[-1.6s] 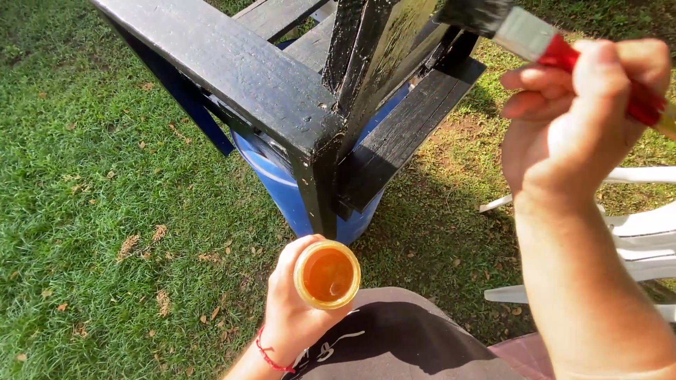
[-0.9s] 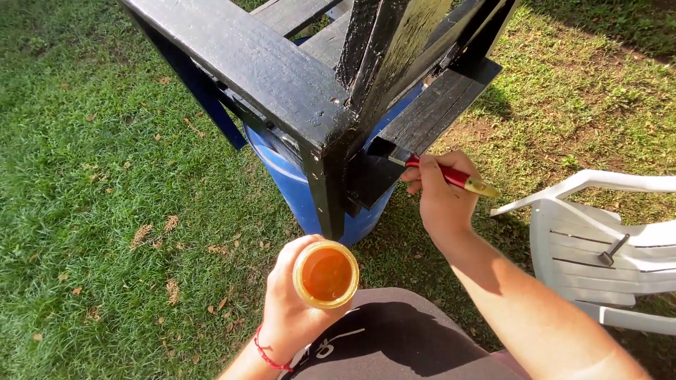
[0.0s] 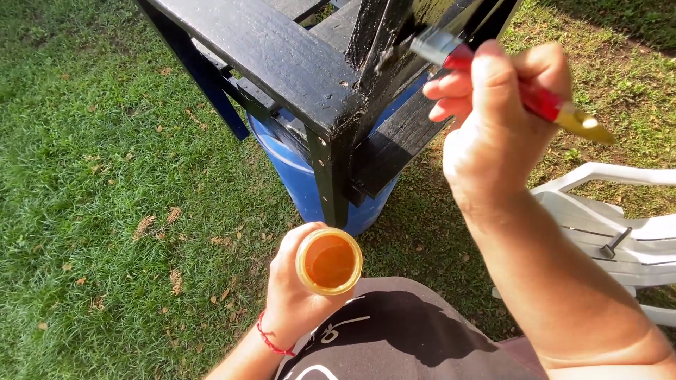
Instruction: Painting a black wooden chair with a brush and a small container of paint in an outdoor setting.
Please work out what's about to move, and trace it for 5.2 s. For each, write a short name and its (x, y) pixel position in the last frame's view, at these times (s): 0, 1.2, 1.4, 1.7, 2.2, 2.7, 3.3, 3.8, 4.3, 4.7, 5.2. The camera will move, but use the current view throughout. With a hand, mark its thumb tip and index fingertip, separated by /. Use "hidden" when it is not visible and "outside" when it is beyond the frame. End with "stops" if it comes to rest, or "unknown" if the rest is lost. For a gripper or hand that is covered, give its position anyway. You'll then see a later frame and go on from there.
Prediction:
red-handled paintbrush: (491, 76) (492, 103) (539, 73) (523, 105) (543, 65) (476, 89) (477, 72) (500, 56) (441, 116) (446, 107) (423, 125)
small open jar of amber paint: (328, 262) (318, 268) (316, 266) (319, 267) (319, 264) (318, 270) (315, 282) (310, 285) (309, 284) (311, 285) (305, 288)
left hand: (352, 275)/(324, 228) (346, 281)/(315, 234) (345, 279)/(314, 233) (348, 279)/(315, 231) (350, 277)/(316, 230) (350, 282)/(316, 234) (347, 293)/(313, 244) (341, 294)/(308, 245) (343, 294)/(308, 243) (344, 293)/(309, 245) (340, 296)/(300, 247)
right hand: (493, 52)/(495, 75) (509, 130)/(498, 108) (532, 112)/(540, 71) (526, 124)/(527, 89) (552, 93)/(535, 58) (481, 107)/(473, 85) (478, 74)/(461, 61) (497, 58)/(478, 48) (434, 116)/(418, 108) (441, 109)/(427, 99) (423, 122)/(418, 120)

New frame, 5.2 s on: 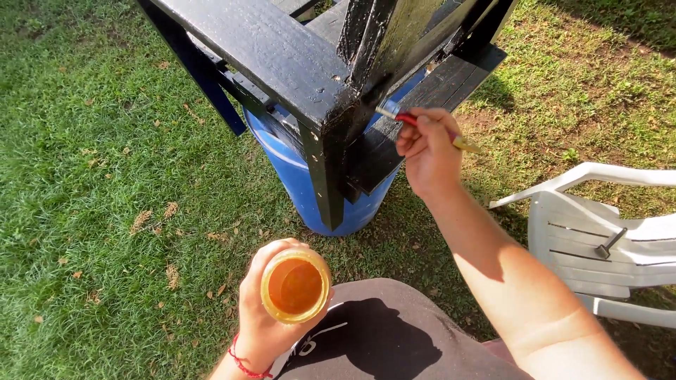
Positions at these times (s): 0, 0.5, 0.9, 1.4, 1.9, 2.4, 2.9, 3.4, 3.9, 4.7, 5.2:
red-handled paintbrush: (418, 123) (427, 115) (442, 108) (404, 163) (581, 71) (519, 94) (615, 38) (577, 25) (424, 129) (403, 143) (412, 130)
small open jar of amber paint: (296, 285) (296, 282) (298, 278) (292, 276) (291, 280) (287, 269) (288, 266) (290, 265) (285, 272) (284, 274) (273, 279)
left hand: (331, 294)/(292, 244) (330, 292)/(292, 241) (332, 289)/(298, 239) (327, 287)/(294, 235) (325, 292)/(291, 239) (321, 283)/(290, 229) (323, 279)/(294, 226) (324, 280)/(294, 225) (324, 281)/(294, 228) (327, 285)/(297, 234) (317, 286)/(283, 236)
right hand: (419, 120)/(414, 118) (432, 118)/(421, 109) (459, 123)/(451, 112) (393, 158)/(387, 152) (594, 96)/(576, 73) (523, 115)/(520, 89) (613, 48)/(604, 24) (582, 33)/(573, 31) (431, 126)/(423, 119) (397, 135)/(391, 133) (412, 127)/(408, 119)

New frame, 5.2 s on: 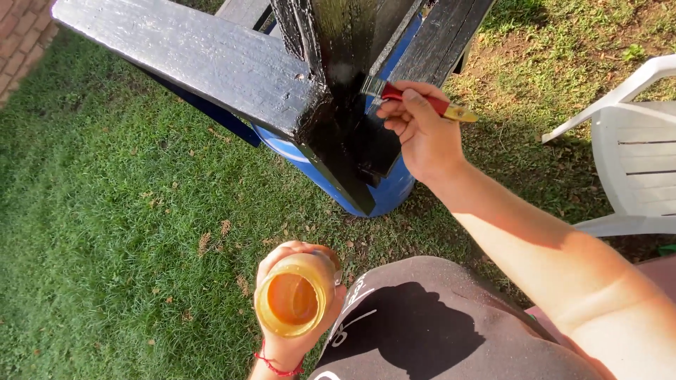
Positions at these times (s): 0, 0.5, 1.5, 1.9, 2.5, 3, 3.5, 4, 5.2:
red-handled paintbrush: (407, 97) (393, 138) (397, 150) (441, 81) (397, 145) (404, 107) (428, 128) (508, 240) (471, 148)
small open jar of amber paint: (295, 294) (297, 291) (284, 301) (288, 304) (288, 305) (308, 286) (316, 277) (360, 259) (364, 246)
left hand: (341, 291)/(294, 250) (342, 287)/(294, 247) (331, 292)/(279, 258) (335, 293)/(285, 260) (333, 293)/(284, 259) (350, 279)/(308, 246) (352, 290)/(303, 240) (384, 284)/(339, 227) (383, 266)/(347, 218)
right hand: (406, 94)/(398, 87) (385, 134)/(378, 127) (388, 154)/(380, 147) (452, 87)/(437, 78) (387, 146)/(378, 146) (402, 102)/(388, 99) (428, 130)/(413, 121) (521, 231)/(530, 251) (497, 135)/(468, 141)

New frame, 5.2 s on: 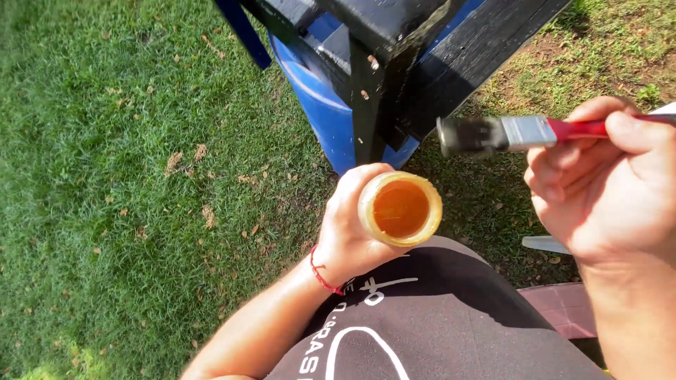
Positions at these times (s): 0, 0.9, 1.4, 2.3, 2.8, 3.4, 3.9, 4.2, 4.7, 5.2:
red-handled paintbrush: (576, 130) (493, 91) (461, 101) (465, 86) (469, 76) (479, 67) outside (494, 66) (491, 65) (475, 73)
small open jar of amber paint: (400, 209) (358, 208) (355, 207) (362, 230) (366, 242) (363, 247) (373, 251) (360, 255) (363, 257) (368, 264)
left hand: (417, 235)/(389, 173) (393, 224)/(359, 171) (390, 221)/(354, 170) (395, 246)/(358, 187) (401, 257)/(361, 198) (397, 262)/(355, 205) (404, 265)/(364, 206) (392, 266)/(349, 211) (396, 270)/(352, 213) (403, 278)/(357, 221)
right hand: (612, 123)/(582, 119) (489, 93)/(493, 82) (457, 100)/(457, 91) (462, 81)/(462, 75) (460, 70)/(458, 66) (476, 63)/(472, 56) outside (486, 71)/(485, 63) (482, 69)/(480, 67) (465, 86)/(464, 78)

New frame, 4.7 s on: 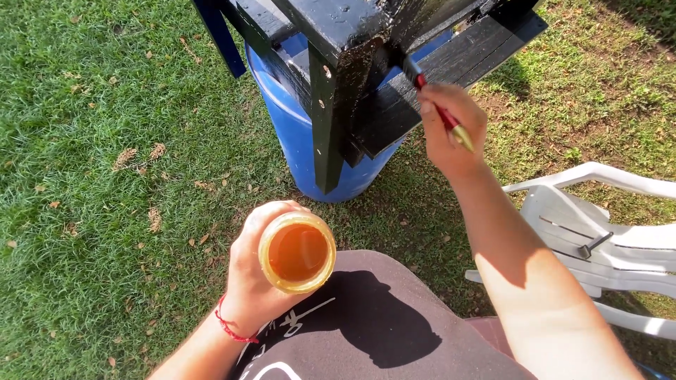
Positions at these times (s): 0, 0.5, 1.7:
red-handled paintbrush: (431, 97) (419, 103) outside
right hand: (423, 100)/(422, 97) (410, 113)/(410, 105) outside

